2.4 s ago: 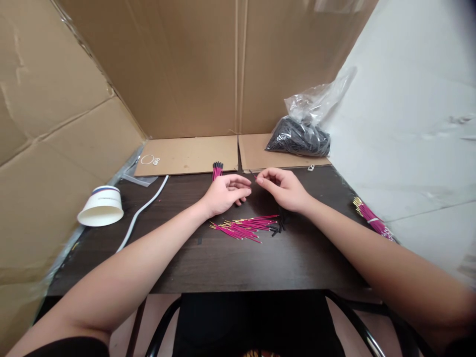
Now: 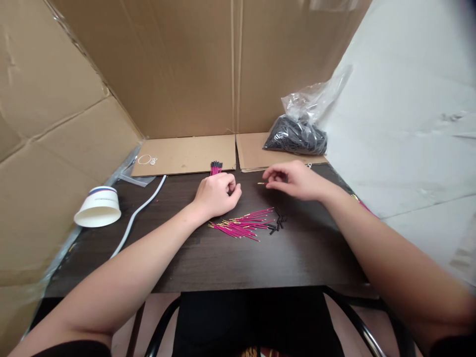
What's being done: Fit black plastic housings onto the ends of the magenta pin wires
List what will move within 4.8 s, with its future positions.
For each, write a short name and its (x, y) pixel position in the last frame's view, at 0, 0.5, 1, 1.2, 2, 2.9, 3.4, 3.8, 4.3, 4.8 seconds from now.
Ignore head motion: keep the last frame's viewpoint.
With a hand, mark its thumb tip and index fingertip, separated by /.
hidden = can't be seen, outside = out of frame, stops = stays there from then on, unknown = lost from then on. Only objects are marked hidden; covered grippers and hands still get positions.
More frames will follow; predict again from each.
magenta pin wire: (266, 183) (279, 176) (264, 183) (255, 186) stops
small black plastic housing: hidden hidden hidden (248, 187) (244, 180) (247, 185) (248, 186) (249, 187) (245, 184) (258, 169)
left hand: (238, 186)/(229, 194) (246, 197)/(237, 203) (251, 196)/(246, 199) (255, 195)/(252, 196) (247, 181)/(243, 186) (250, 184)/(246, 190) (250, 185)/(248, 191) (250, 186)/(248, 191) (250, 189)/(248, 187) (254, 192)/(252, 197)
right hand: (267, 185)/(266, 184) (279, 178)/(279, 180) (266, 184)/(267, 189) (256, 189)/(255, 193) (257, 182)/(256, 185) (255, 184)/(256, 188) (255, 184)/(255, 189) (254, 186)/(254, 190) (257, 183)/(257, 185) (251, 181)/(253, 185)

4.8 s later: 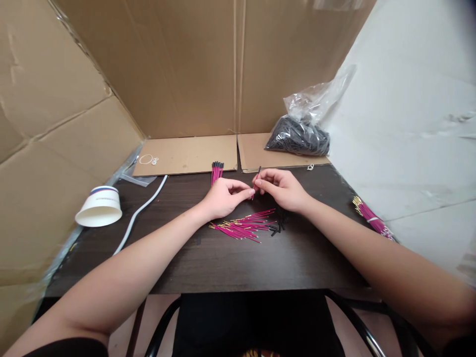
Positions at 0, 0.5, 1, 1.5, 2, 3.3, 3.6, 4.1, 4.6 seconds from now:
magenta pin wire: (256, 183) (245, 174) (221, 175) hidden hidden hidden hidden hidden hidden
small black plastic housing: (260, 170) (249, 164) (222, 165) hidden hidden hidden hidden hidden hidden
left hand: (256, 193)/(254, 197) (244, 185)/(241, 193) (222, 180)/(220, 186) (222, 181)/(220, 186) (223, 182)/(220, 185) (245, 197)/(243, 201) (249, 200)/(247, 202) (262, 231)/(262, 208) (259, 224)/(261, 215)
right hand: (253, 182)/(255, 186) (254, 185)/(254, 185) (252, 196)/(255, 196) (252, 201)/(256, 199) (252, 216)/(254, 210) (258, 205)/(259, 208) (278, 202)/(286, 198) (267, 248)/(278, 210) (267, 230)/(283, 218)

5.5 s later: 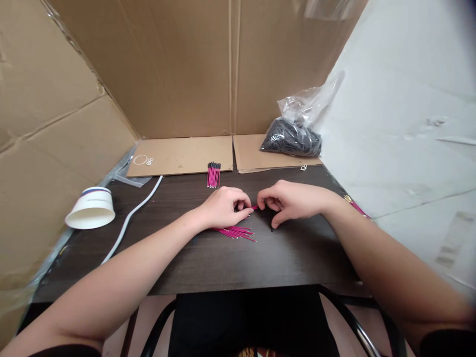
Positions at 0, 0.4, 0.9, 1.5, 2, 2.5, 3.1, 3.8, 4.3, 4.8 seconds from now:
bunch of loose magenta pin wires: (239, 227) (238, 227) (238, 226) (238, 227) (238, 226) (239, 229) (238, 228) (242, 228) (249, 226) (251, 230)
left hand: (252, 211)/(251, 212) (245, 211)/(243, 213) (245, 213)/(243, 212) (244, 213)/(243, 213) (243, 213)/(242, 213) (244, 219)/(240, 218) (246, 222)/(239, 217) (238, 240)/(240, 225) (248, 237)/(246, 227) (250, 239)/(247, 229)
right hand: (273, 229)/(266, 213) (267, 220)/(266, 214) (259, 214)/(262, 215) (264, 210)/(266, 215) (267, 211)/(269, 216) (272, 227)/(273, 208) (246, 238)/(246, 209) (233, 183)/(240, 192) (245, 197)/(243, 195) (229, 187)/(236, 193)

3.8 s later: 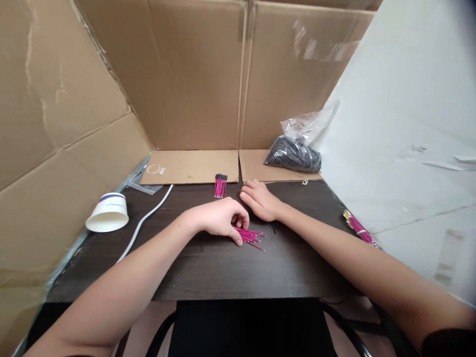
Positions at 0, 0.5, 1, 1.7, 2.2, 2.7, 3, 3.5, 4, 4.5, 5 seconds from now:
bunch of loose magenta pin wires: (248, 237) (255, 236) (256, 239) (256, 225) stops
left hand: (243, 248)/(245, 234) (253, 246)/(251, 237) (255, 249)/(251, 239) (255, 214)/(251, 214) (245, 203)/(250, 203) (244, 202)/(249, 200) (244, 202)/(247, 206) (248, 199)/(250, 202) stops
right hand: (240, 194)/(245, 203) (251, 207)/(248, 205) (235, 197)/(241, 204) (255, 194)/(251, 201) (258, 221)/(257, 224) (265, 199)/(266, 203) (265, 196)/(267, 200) (264, 196)/(264, 200) (262, 197)/(263, 201) (262, 197)/(261, 201) (260, 200)/(259, 203)

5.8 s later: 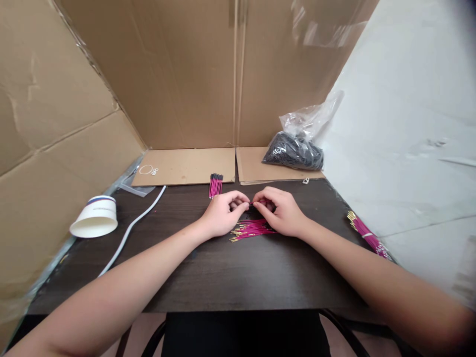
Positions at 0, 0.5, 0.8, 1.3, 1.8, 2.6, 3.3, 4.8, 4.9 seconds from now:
left hand: (249, 205)/(249, 204) (250, 203)/(249, 204) (250, 202)/(250, 206) (245, 203)/(245, 206) (248, 211)/(247, 211) (246, 212)/(246, 214) stops

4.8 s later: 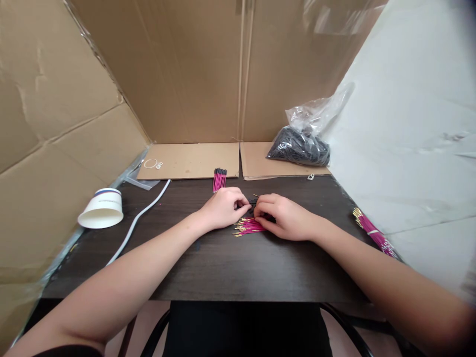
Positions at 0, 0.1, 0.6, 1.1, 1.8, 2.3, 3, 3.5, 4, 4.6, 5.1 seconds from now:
small black plastic housing: hidden hidden hidden hidden (250, 197) (251, 198) (251, 198) (251, 198) (253, 196) (264, 183) (263, 185)
left hand: (248, 206)/(248, 210) (247, 207)/(248, 209) (247, 206)/(247, 209) (247, 198)/(246, 201) (248, 198)/(246, 202) (249, 198)/(247, 201) (249, 199)/(247, 201) (249, 199)/(248, 201) (251, 203)/(249, 193) (260, 208)/(259, 210) (258, 208)/(256, 214)
right hand: (259, 218)/(259, 224) (259, 218)/(260, 223) (266, 198)/(264, 201) (263, 196)/(263, 199) (266, 198)/(264, 200) (264, 198)/(263, 201) (262, 198)/(262, 202) (261, 198)/(261, 202) (263, 194)/(263, 197) stops

